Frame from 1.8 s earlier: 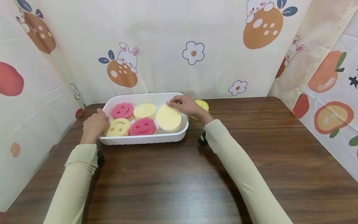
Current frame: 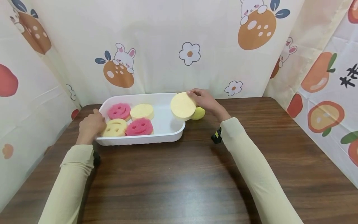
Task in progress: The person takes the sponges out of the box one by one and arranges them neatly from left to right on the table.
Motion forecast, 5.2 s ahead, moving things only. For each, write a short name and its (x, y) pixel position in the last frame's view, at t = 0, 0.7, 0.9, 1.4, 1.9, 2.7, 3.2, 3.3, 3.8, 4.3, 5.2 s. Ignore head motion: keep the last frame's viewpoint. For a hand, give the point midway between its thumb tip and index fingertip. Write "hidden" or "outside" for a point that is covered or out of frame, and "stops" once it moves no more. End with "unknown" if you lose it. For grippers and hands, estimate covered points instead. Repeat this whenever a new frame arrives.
plain pale yellow round sponge: (183, 106) (190, 105) (192, 105) (196, 103) (203, 101) (211, 102) (215, 102) (216, 103) (218, 107) stops
right hand: (187, 94) (195, 91) (197, 91) (203, 91) (213, 91) (223, 92) (228, 93) (229, 93) (230, 96) (230, 97) (227, 101)

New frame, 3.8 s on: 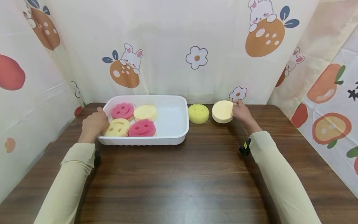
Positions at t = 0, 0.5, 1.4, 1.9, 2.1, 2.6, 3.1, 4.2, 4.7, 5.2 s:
right hand: (235, 102) (234, 103) (232, 107) (230, 108) (231, 106) (233, 105) (232, 102) (226, 98) (218, 93) (209, 93)

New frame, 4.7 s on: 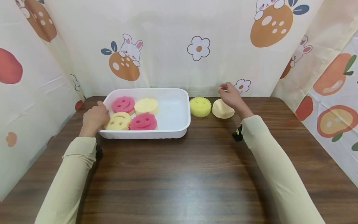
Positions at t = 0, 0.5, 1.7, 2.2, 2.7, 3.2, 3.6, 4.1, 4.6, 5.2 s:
right hand: (220, 86) (211, 86) (195, 83) (189, 83) (185, 82) (178, 82) (173, 80) (168, 80) (164, 78) (160, 78)

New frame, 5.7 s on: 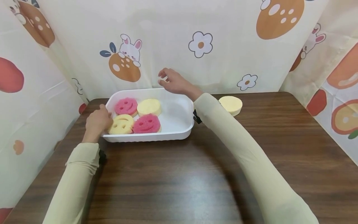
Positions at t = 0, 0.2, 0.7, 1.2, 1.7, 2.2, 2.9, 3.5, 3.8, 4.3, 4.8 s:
right hand: (158, 78) (157, 78) (154, 75) (151, 75) (148, 77) (145, 80) (143, 90) (145, 95) (146, 96) (146, 98) (146, 102)

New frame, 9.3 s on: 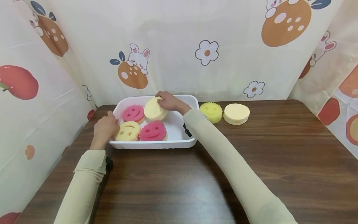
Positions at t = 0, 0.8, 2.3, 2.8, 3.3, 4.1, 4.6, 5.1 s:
plain pale yellow round sponge: (155, 109) (154, 103) (169, 91) (182, 90) (194, 92) (207, 93) (217, 93) (224, 94)
right hand: (156, 99) (157, 92) (172, 79) (185, 78) (198, 79) (213, 80) (223, 80) (230, 82)

